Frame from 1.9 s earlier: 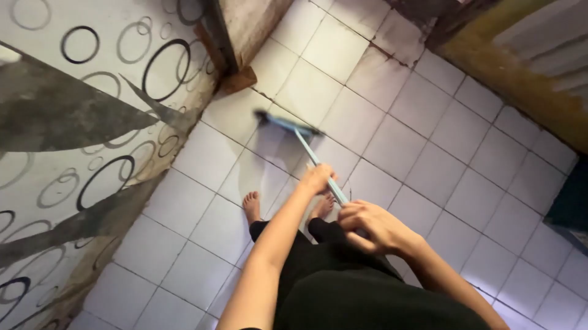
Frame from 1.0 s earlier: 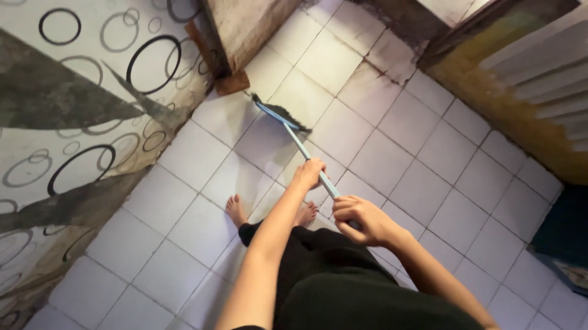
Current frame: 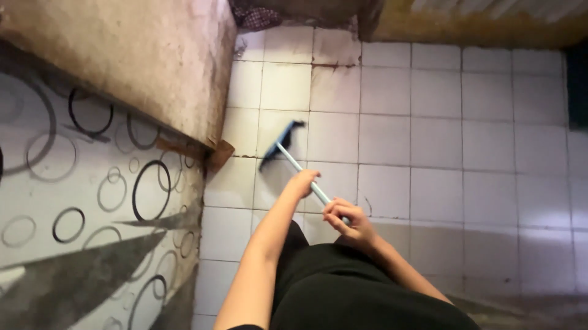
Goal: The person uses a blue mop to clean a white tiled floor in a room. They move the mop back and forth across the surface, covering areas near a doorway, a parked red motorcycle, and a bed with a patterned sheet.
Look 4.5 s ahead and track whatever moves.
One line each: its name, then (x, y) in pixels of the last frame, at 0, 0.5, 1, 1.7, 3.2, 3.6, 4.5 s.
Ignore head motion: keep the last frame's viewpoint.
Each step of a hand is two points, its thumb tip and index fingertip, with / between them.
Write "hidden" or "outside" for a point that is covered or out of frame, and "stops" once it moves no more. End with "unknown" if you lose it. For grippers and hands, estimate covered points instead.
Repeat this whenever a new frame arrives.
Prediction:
blue long-handled mop: (296, 164) (331, 179) (336, 188) (428, 258) (492, 235) (492, 209) (447, 131)
left hand: (317, 179)/(322, 174) (346, 233)/(349, 228) (326, 232)/(333, 229) (403, 302)/(414, 312) (468, 268)/(461, 264) (462, 244)/(465, 242) (453, 169)/(453, 169)
right hand: (329, 216)/(330, 225) (391, 281)/(378, 305) (361, 244)/(342, 272) outside (554, 314)/(542, 305) (571, 290)/(543, 299) (540, 151)/(514, 158)

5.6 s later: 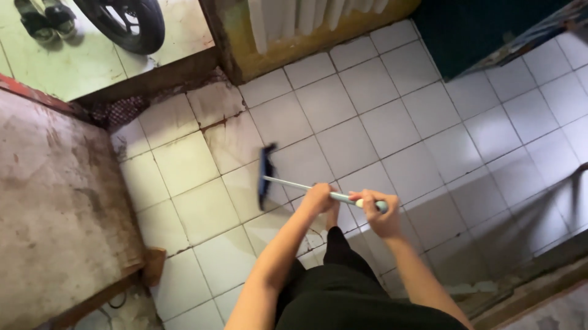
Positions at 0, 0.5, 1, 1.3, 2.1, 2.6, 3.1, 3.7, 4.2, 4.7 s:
blue long-handled mop: (300, 186) (365, 142) (308, 146) (336, 135) (296, 115) (220, 105) (190, 107) (180, 86) (159, 26) (100, 54)
left hand: (332, 200)/(337, 198) (393, 167)/(395, 165) (346, 158)/(344, 156) (372, 143)/(371, 144) (333, 118)/(333, 116) (275, 110)/(275, 110) (241, 116)/(239, 112) (231, 92)/(237, 98) (217, 20)/(221, 30) (157, 37)/(165, 48)
right hand: (363, 192)/(350, 201) (437, 144)/(429, 168) (396, 135)/(396, 156) (416, 121)/(421, 145) (358, 81)/(367, 105) (267, 58)/(283, 85) (216, 61)/(220, 84) (211, 43)/(219, 67) outside outside

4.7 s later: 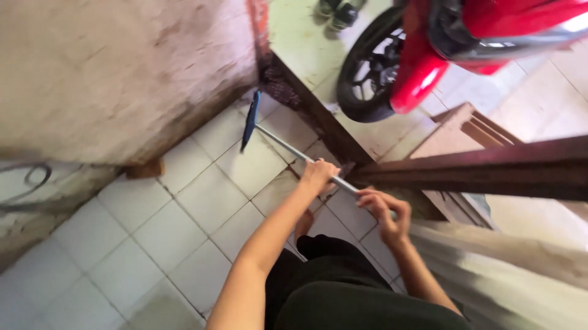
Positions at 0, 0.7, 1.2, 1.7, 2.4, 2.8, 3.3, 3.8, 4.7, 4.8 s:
blue long-handled mop: (295, 151) (253, 215) (152, 251) (149, 201) (138, 202) (88, 248) (149, 260) (203, 196) (254, 208) (252, 201)
left hand: (340, 172)/(334, 177) (302, 191)/(300, 201) (220, 213)/(205, 213) (211, 188)/(211, 181) (199, 189)/(203, 184) (178, 218)/(184, 218) (202, 239)/(210, 228) (259, 183)/(263, 174) (294, 194)/(300, 185) (295, 193)/(298, 184)
right hand: (375, 196)/(359, 206) (298, 233)/(302, 234) (177, 253)/(203, 256) (141, 234)/(163, 244) (118, 235)/(143, 243) (41, 290)/(86, 286) (163, 273)/(184, 274) (241, 250)/(266, 248) (297, 249)/(317, 237) (303, 270)/(322, 254)

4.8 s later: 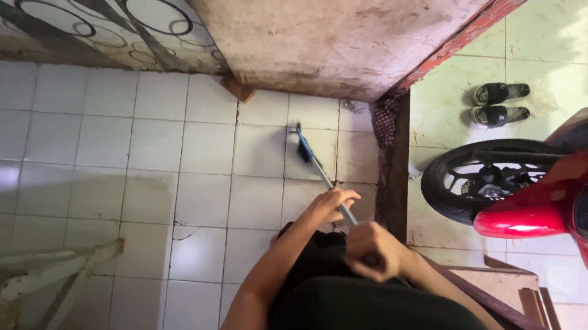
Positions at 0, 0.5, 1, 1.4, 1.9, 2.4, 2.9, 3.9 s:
blue long-handled mop: (326, 179) (327, 194) (362, 173) (353, 173) (316, 169) (326, 139) (311, 131) (335, 139)
left hand: (349, 203)/(358, 199) (361, 211)/(355, 217) (397, 220)/(382, 213) (370, 192)/(358, 197) (341, 170)/(352, 166) (339, 155)/(355, 149) (337, 147)/(347, 138) (355, 163)/(363, 162)
right hand: (343, 264)/(364, 268) (390, 239)/(381, 240) (406, 301)/(440, 311) (355, 229)/(375, 240) (362, 173)/(372, 196) (339, 172)/(349, 185) (339, 156)/(338, 162) (358, 165)/(368, 182)

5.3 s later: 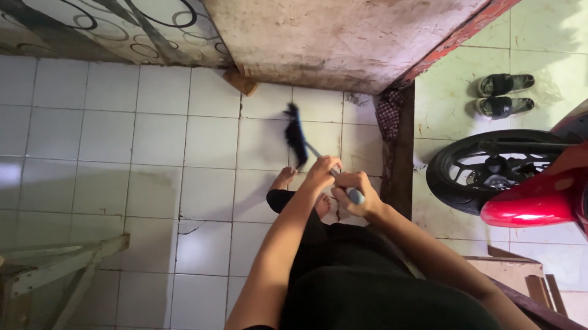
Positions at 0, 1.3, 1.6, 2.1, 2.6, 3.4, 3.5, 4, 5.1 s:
blue long-handled mop: (316, 153) (431, 179) (413, 179) (392, 181) (389, 183) (390, 184) (384, 170) (389, 217) (354, 259)
left hand: (332, 171)/(342, 165) (413, 214)/(418, 217) (390, 212)/(399, 216) (368, 222)/(377, 224) (359, 209)/(372, 216) (357, 216)/(371, 221) (354, 201)/(367, 206) (362, 249)/(371, 257) (322, 279)/(326, 279)
right hand: (336, 187)/(343, 198) (453, 184)/(441, 209) (428, 199)/(428, 198) (415, 247)/(397, 243) (396, 219)/(384, 223) (394, 215)/(382, 222) (390, 205)/(377, 212) (407, 262)/(397, 259) (357, 317)/(346, 313)

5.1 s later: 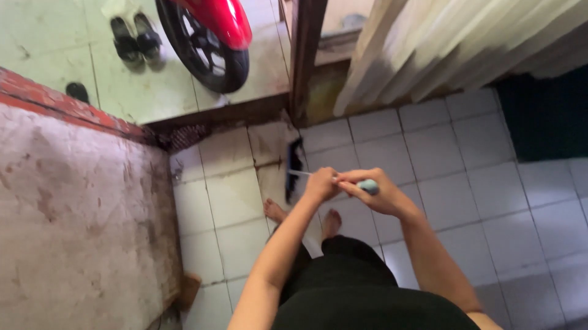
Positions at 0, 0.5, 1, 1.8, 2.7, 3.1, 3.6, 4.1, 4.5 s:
blue long-handled mop: (306, 174) (371, 175) (340, 180) (305, 196) (248, 221) (269, 238) (264, 260) (288, 241) (350, 244)
left hand: (340, 186)/(341, 180) (408, 195)/(411, 193) (374, 190)/(369, 195) (341, 206)/(340, 207) (294, 230)/(296, 228) (314, 254)/(317, 246) (324, 278)/(322, 272) (325, 255)/(320, 257) (389, 272)/(381, 275)
right hand: (339, 184)/(339, 193) (464, 207)/(457, 222) (401, 220)/(407, 225) (363, 240)/(376, 241) (303, 275)/(320, 272) (317, 300)/(337, 297) outside (328, 315)/(345, 323) outside

